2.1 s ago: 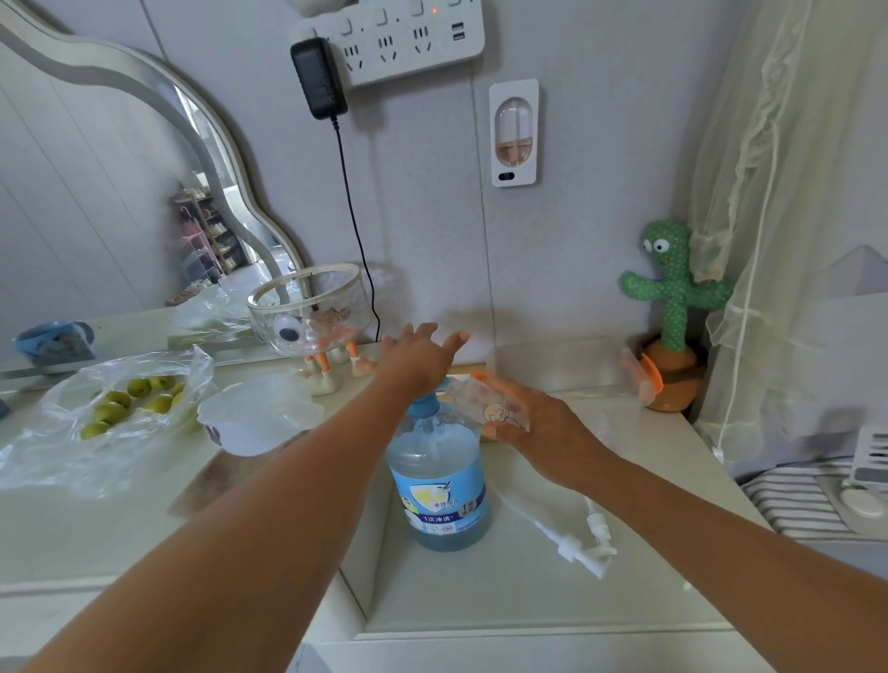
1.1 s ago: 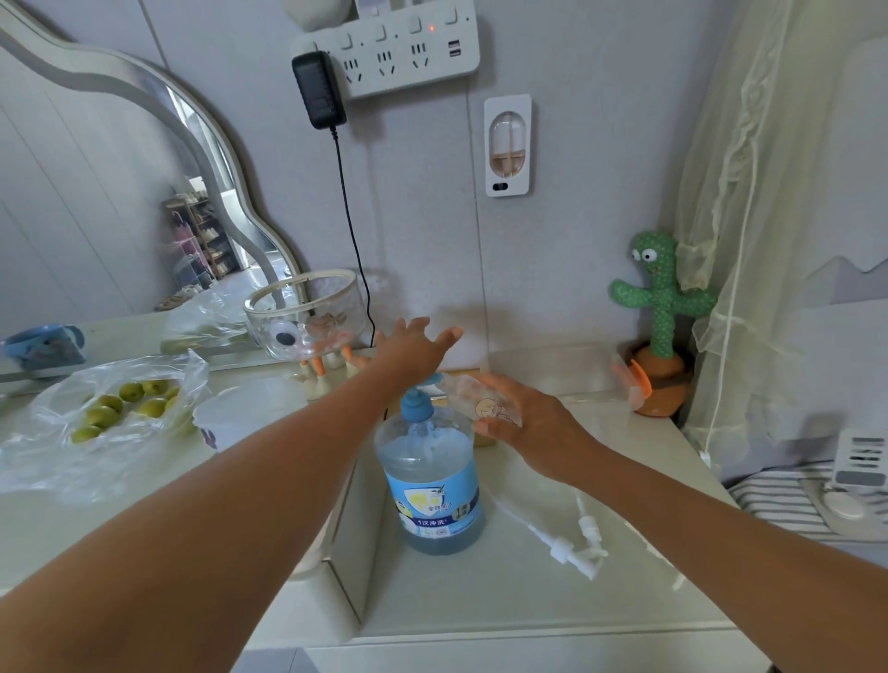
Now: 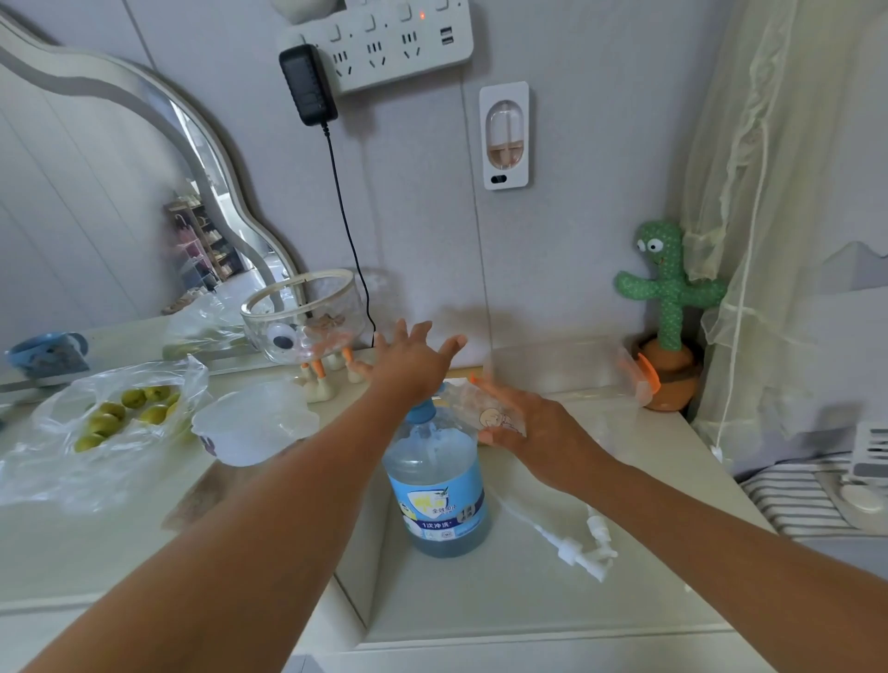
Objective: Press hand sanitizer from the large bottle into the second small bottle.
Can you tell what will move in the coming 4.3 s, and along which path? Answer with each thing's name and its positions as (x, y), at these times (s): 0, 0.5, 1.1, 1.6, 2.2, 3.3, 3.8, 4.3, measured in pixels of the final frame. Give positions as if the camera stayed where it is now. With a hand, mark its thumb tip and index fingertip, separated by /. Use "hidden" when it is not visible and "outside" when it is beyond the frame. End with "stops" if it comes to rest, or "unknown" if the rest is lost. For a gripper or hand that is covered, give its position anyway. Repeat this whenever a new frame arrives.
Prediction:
left hand: (463, 336)/(427, 321) (459, 333)/(425, 322) (458, 328)/(424, 324) (469, 335)/(436, 337) (458, 340)/(435, 337) (457, 328)/(418, 310) (461, 336)/(428, 324) (452, 337)/(430, 324)
right hand: (478, 426)/(470, 376) (474, 420)/(468, 370) (481, 429)/(488, 381) (483, 428)/(481, 377) (477, 429)/(477, 371) (481, 412)/(469, 365) stops

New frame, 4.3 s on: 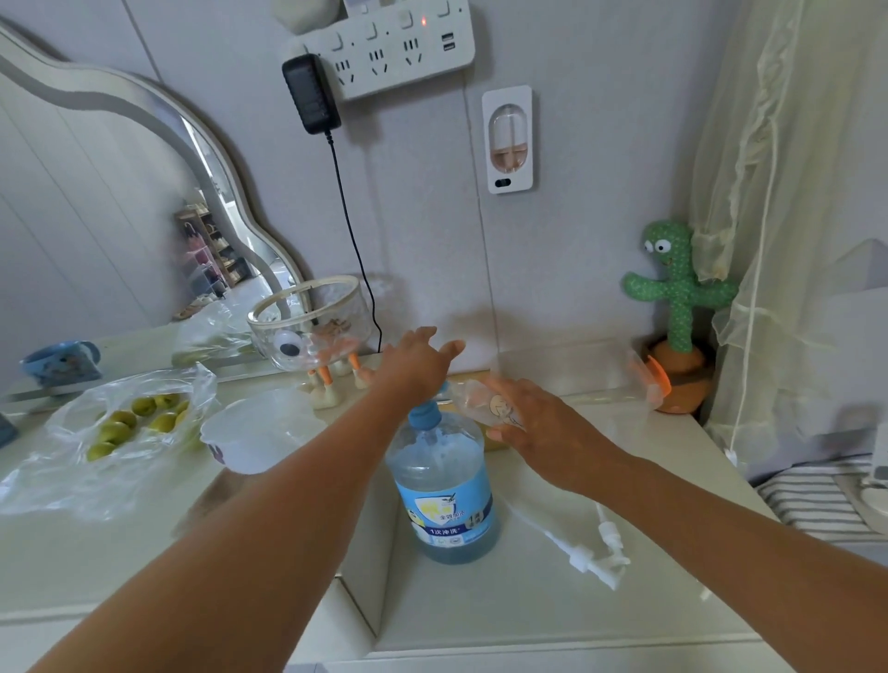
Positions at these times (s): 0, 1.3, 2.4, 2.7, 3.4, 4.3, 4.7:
left hand: (457, 344)/(435, 330) (464, 330)/(422, 298) (473, 335)/(435, 334) (457, 304)/(423, 308) (472, 331)/(442, 331) (471, 336)/(439, 337) (455, 314)/(427, 316)
right hand: (486, 417)/(476, 373) (487, 420)/(476, 371) (483, 428)/(479, 377) (484, 415)/(470, 370) (481, 431)/(475, 380) (481, 437)/(477, 378) (479, 428)/(468, 378)

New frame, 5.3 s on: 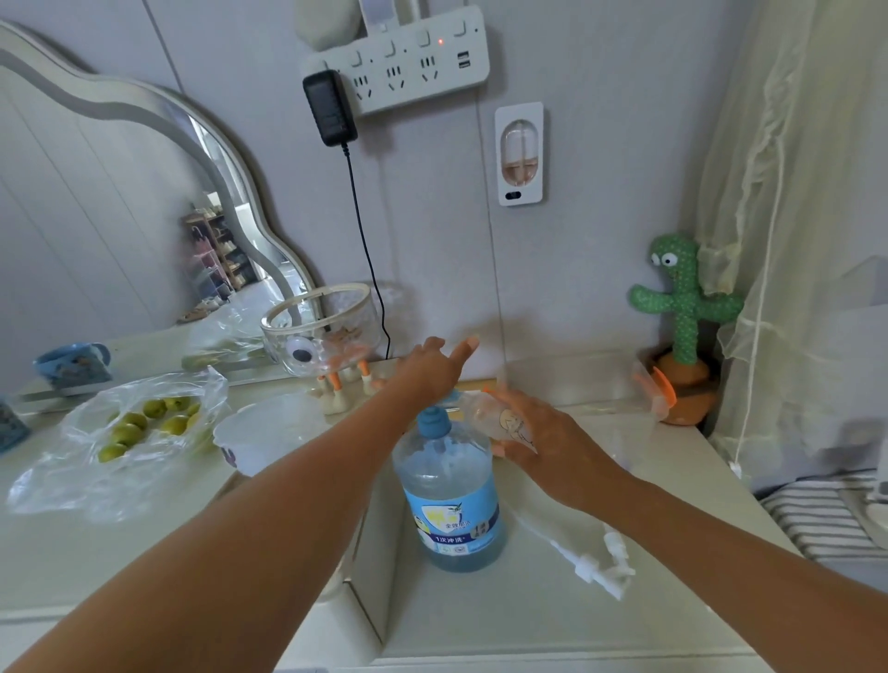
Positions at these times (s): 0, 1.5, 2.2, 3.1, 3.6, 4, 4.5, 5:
left hand: (475, 337)/(440, 340) (476, 343)/(447, 345) (468, 337)/(441, 338) (461, 345)/(450, 343) (470, 332)/(438, 321) (481, 341)/(445, 329) (473, 335)/(443, 334) (474, 349)/(450, 341)

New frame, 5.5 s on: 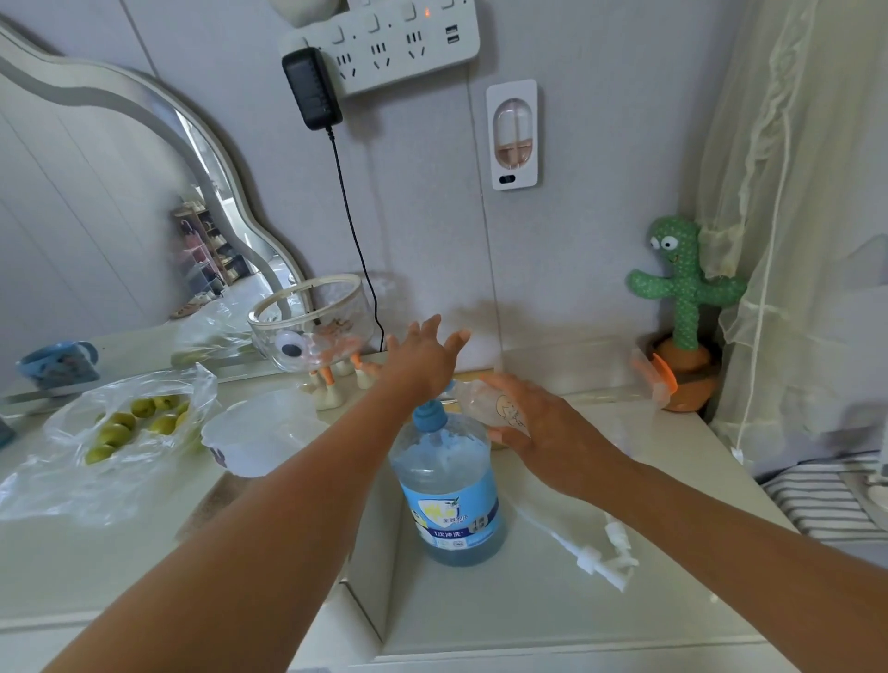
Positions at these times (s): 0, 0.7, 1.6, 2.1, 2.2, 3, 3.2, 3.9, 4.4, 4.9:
left hand: (460, 333)/(440, 314) (466, 328)/(433, 322) (463, 329)/(434, 326) (463, 323)/(432, 323) (464, 324)/(432, 325) (465, 325)/(431, 328) (463, 331)/(435, 329) (459, 308)/(431, 328) (459, 312)/(436, 330) (455, 316)/(435, 356)

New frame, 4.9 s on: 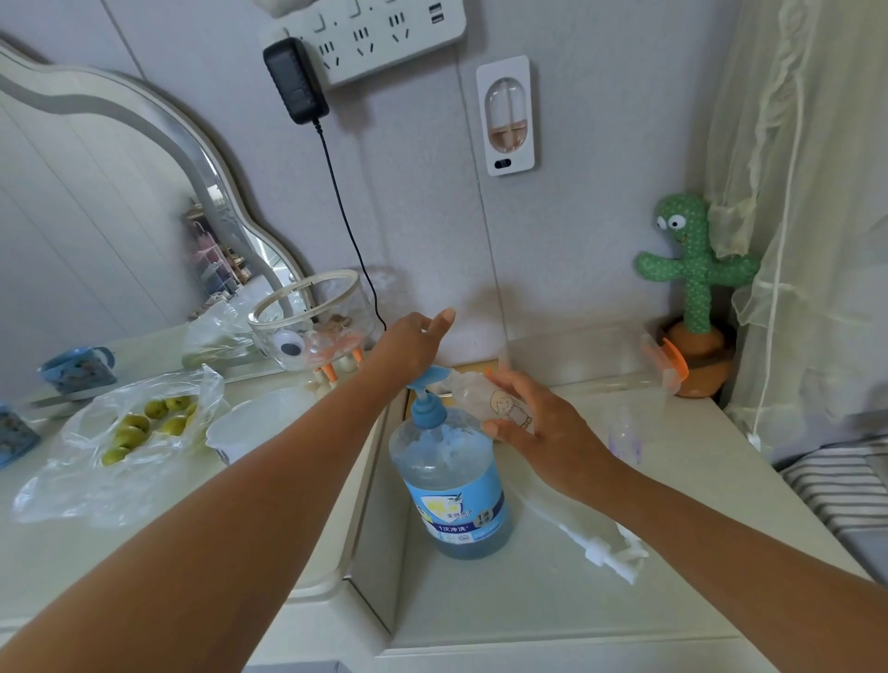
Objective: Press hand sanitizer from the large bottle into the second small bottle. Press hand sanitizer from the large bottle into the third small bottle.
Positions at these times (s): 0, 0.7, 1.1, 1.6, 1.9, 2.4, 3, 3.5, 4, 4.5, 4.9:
small clear bottle with cartoon face label: (491, 400) (493, 408) (493, 404) (491, 397) (494, 409) (491, 406) (508, 393) (647, 400) (698, 460) (678, 443) (665, 442)
left hand: (452, 308)/(433, 350) (460, 322)/(436, 338) (461, 309)/(431, 346) (453, 334)/(447, 328) (444, 354)/(453, 333) (444, 297)/(442, 329) (447, 292)/(451, 323) (540, 343)/(534, 338) (581, 468)/(542, 434) (593, 480)/(537, 438) (592, 478)/(536, 436)
right hand: (487, 417)/(483, 372) (489, 425)/(487, 375) (488, 420)/(484, 373) (489, 416)/(482, 369) (490, 424)/(486, 380) (484, 425)/(485, 381) (493, 406)/(501, 361) (624, 423)/(641, 379) (679, 487)/(694, 459) (664, 460)/(680, 436) (654, 466)/(663, 426)

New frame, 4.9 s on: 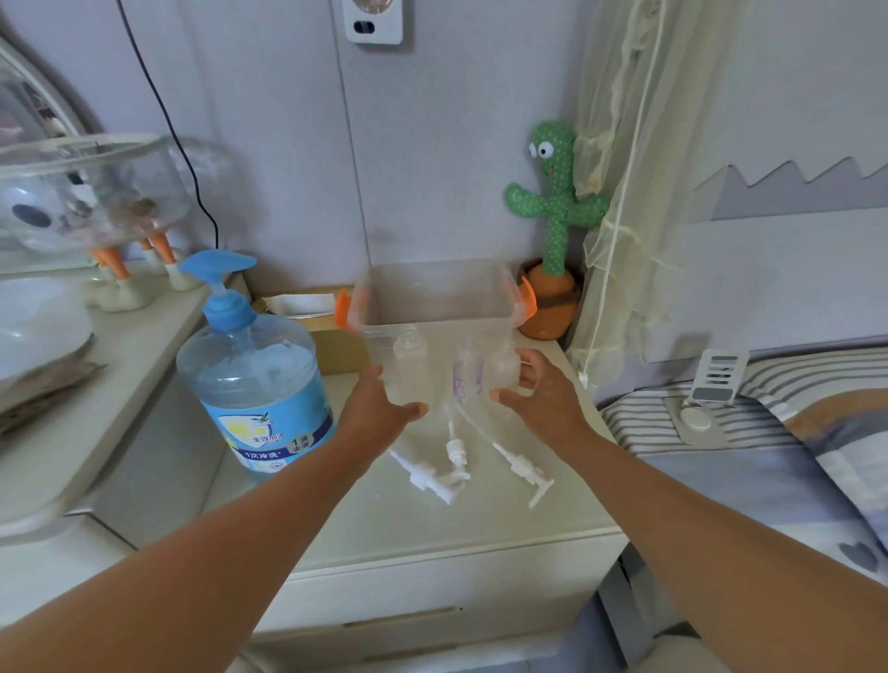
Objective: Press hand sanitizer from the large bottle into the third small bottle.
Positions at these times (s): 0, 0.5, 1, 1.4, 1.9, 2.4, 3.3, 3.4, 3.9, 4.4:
small clear bottle with purple label: (466, 370) (466, 370) (462, 373) (442, 380) (355, 338) (350, 298) (319, 285) (317, 283) (319, 279) (322, 307)
left hand: (427, 404)/(380, 362) (417, 402)/(374, 364) (409, 404)/(371, 369) (433, 412)/(406, 376) (383, 336)/(373, 342) (245, 211)/(245, 212) (228, 249)/(224, 222) (211, 192)/(214, 210) (256, 219)/(259, 209) (301, 239)/(278, 239)
right hand: (489, 394)/(504, 357) (454, 344)/(474, 319) (447, 345)/(462, 342) (427, 338)/(448, 332) (356, 378)/(394, 318) (327, 339)/(348, 302) (317, 307)/(326, 275) (316, 302)/(317, 264) (310, 293)/(310, 251) (315, 319)/(312, 270)

